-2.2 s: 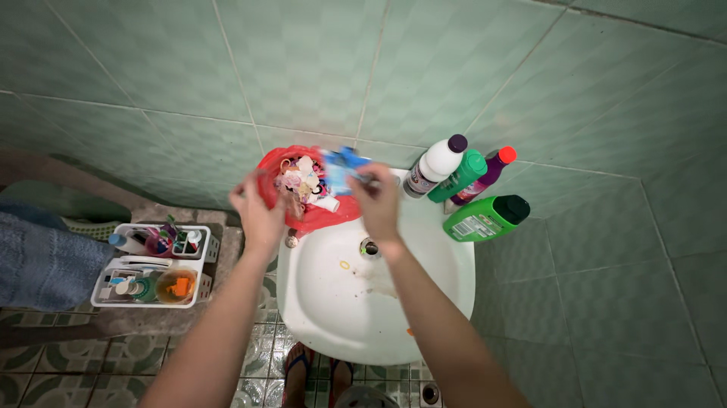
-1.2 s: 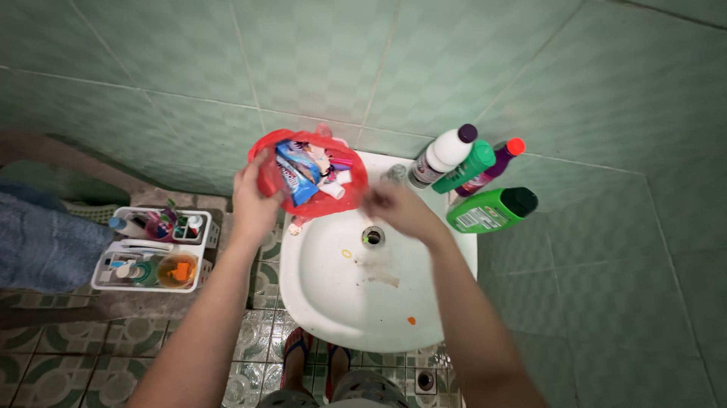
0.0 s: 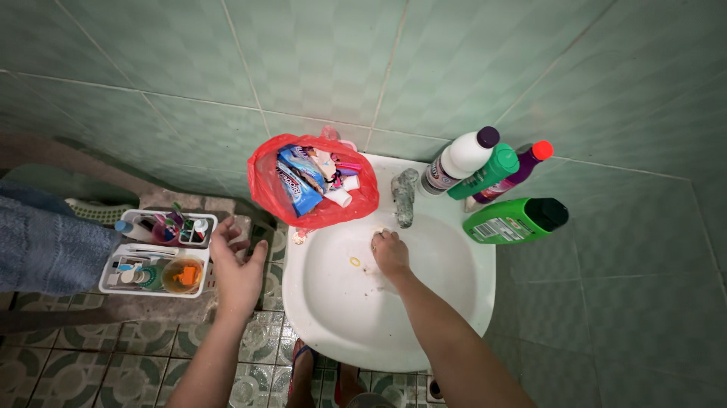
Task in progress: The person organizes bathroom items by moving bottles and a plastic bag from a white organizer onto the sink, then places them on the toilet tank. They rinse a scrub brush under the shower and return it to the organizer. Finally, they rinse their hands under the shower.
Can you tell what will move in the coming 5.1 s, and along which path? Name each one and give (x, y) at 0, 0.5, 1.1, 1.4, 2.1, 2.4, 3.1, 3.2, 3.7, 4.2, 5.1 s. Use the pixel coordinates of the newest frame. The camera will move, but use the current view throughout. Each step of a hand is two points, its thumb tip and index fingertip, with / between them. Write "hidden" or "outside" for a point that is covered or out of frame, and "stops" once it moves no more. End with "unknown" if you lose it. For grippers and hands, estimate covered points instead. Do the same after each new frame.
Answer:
red plastic bag: (312, 181) (312, 184) (313, 184) (314, 183) (307, 184) (309, 187) (311, 184) (311, 185) (296, 186) (306, 149) (272, 181)
small green scrap: (358, 218) (331, 184) hidden hidden hidden hidden hidden hidden hidden hidden hidden
beige strip of wrapper: (386, 288) (386, 288) (386, 288) (386, 288) (386, 288) (386, 288) (397, 286) (399, 262) (310, 183) hidden hidden
left hand: (263, 245)/(230, 220) (290, 219)/(269, 209) (284, 217)/(283, 214) (286, 223)/(283, 218) (305, 228)/(297, 226) (306, 225)/(299, 224) (306, 225)/(299, 224) (307, 226)/(300, 225) (304, 225)/(297, 223) (277, 148)/(277, 135) (204, 168)/(208, 157)
right hand: (375, 248)/(375, 243) (330, 188)/(337, 176) (359, 267)/(363, 261) (353, 267)/(359, 265) (368, 225)/(374, 213) (404, 296)/(405, 286) (390, 284)/(395, 280) (388, 259)/(397, 254) (312, 192)/(322, 173) (367, 130)/(357, 134) (352, 139)/(340, 126)

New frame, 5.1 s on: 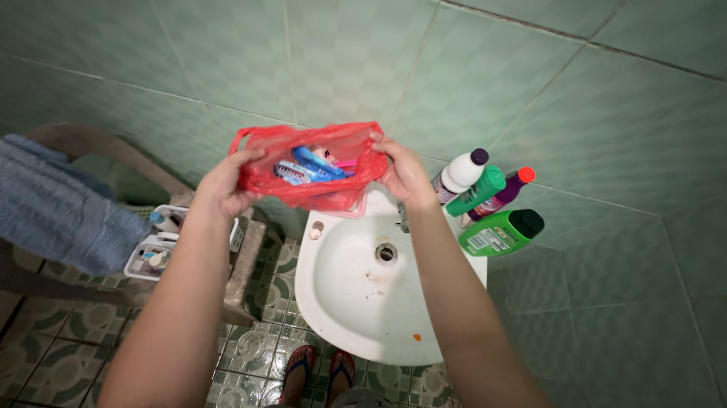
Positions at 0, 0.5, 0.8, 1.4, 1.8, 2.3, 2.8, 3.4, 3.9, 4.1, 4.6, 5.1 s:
red plastic bag: (311, 168) (255, 186) (244, 201) (218, 234) (228, 258) (203, 322) (167, 368) outside (163, 315) (193, 247) (191, 178) (161, 181)
left hand: (257, 155)/(261, 148) (177, 170)/(187, 173) (159, 189)/(158, 191) (141, 240)/(116, 194) (171, 314)/(134, 266) (104, 359)/(75, 344) (79, 407)/(88, 399) outside (36, 357)/(52, 355) (51, 319)/(65, 316) (78, 238)/(84, 237) (87, 225)/(94, 223)
right hand: (378, 144)/(369, 134) (318, 154)/(313, 143) (305, 155)/(300, 150) (282, 201)/(274, 192) (292, 250)/(280, 216) (245, 271)/(238, 257) (173, 331)/(165, 315) outside/(63, 358) (136, 273)/(166, 235) (142, 189)/(169, 154) (170, 141)/(174, 124) (142, 156)/(143, 149)

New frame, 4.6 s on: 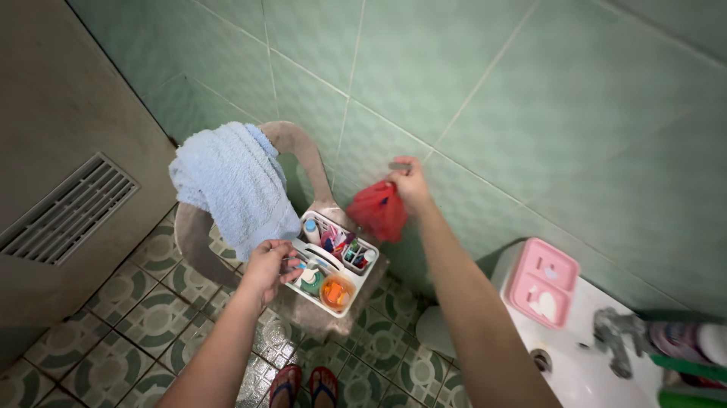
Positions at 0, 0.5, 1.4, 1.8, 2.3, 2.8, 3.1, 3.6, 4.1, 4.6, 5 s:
red plastic bag: (378, 211) (342, 198) (339, 207) (339, 207) hidden hidden hidden hidden hidden hidden hidden
left hand: (287, 246)/(289, 244) (292, 232)/(295, 230) (434, 320)/(438, 325) outside outside outside unknown
right hand: (389, 176)/(396, 160) (347, 175)/(348, 168) outside outside outside unknown

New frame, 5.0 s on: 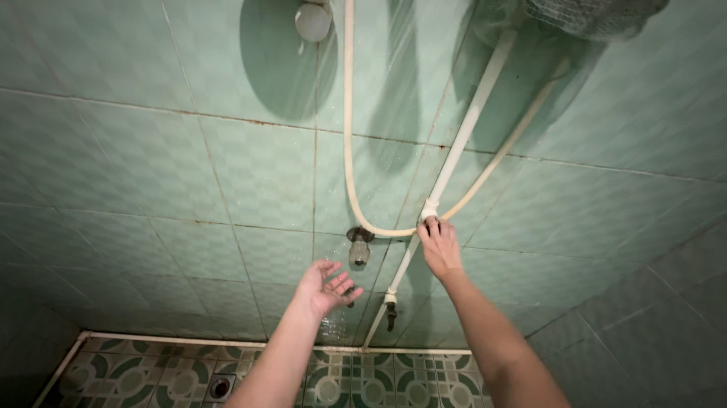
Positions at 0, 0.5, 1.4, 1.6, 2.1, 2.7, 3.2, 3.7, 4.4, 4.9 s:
left hand: (331, 265)/(339, 266) (287, 236)/(307, 227) (318, 194)/(335, 204) (302, 186)/(319, 196) (293, 197)/(299, 218) (294, 213)/(304, 212) (316, 211)/(318, 206) (318, 218)/(327, 219) (330, 249)/(340, 247) (516, 373)/(516, 380)
right hand: (411, 235)/(420, 221) (335, 238)/(311, 228) (317, 206)/(313, 206) (306, 204)/(304, 187) (313, 238)/(303, 241) (303, 225)/(297, 218) (346, 224)/(319, 212) (350, 232)/(333, 232) (371, 255)/(359, 246) outside

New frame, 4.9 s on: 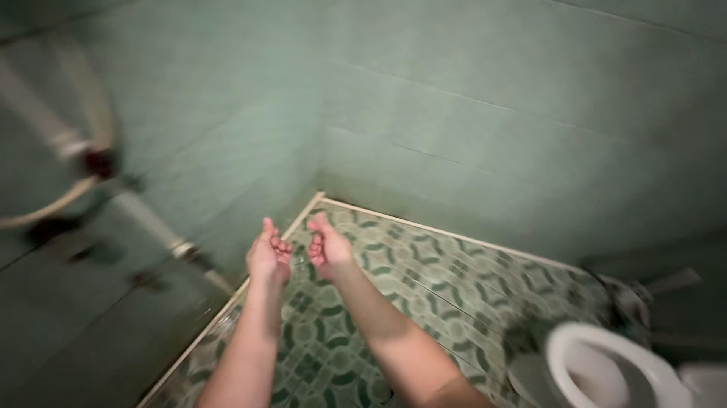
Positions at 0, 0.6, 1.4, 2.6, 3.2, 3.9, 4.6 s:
white scrub brush: hidden hidden hidden hidden hidden outside (684, 376)
left hand: (270, 224)/(275, 227) (482, 195)/(485, 192) (640, 248)/(645, 249) outside outside outside (655, 403)/(631, 395)
right hand: (318, 224)/(316, 213) (535, 220)/(531, 209) (681, 277)/(684, 274) outside outside outside (650, 377)/(648, 392)

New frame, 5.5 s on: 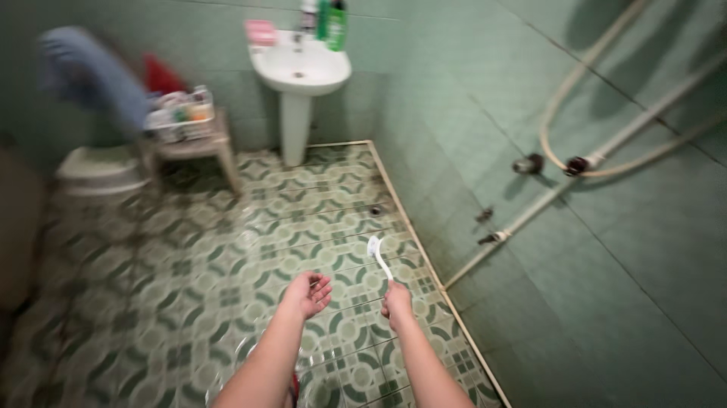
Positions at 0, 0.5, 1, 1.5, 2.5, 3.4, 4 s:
white scrub brush: (383, 264) (452, 199) (452, 157) (466, 140) (480, 143) (493, 112) (486, 104)
left hand: (317, 276)/(321, 277) (379, 189)/(383, 190) (421, 148)/(425, 152) (434, 139)/(437, 143) (455, 126)/(461, 130) (474, 112)/(482, 116) (485, 105)/(487, 114)
right hand: (392, 280)/(386, 284) (455, 208)/(448, 209) (456, 166)/(448, 163) (470, 149)/(460, 145) (485, 156)/(474, 152) (491, 117)/(487, 114) (488, 114)/(476, 118)

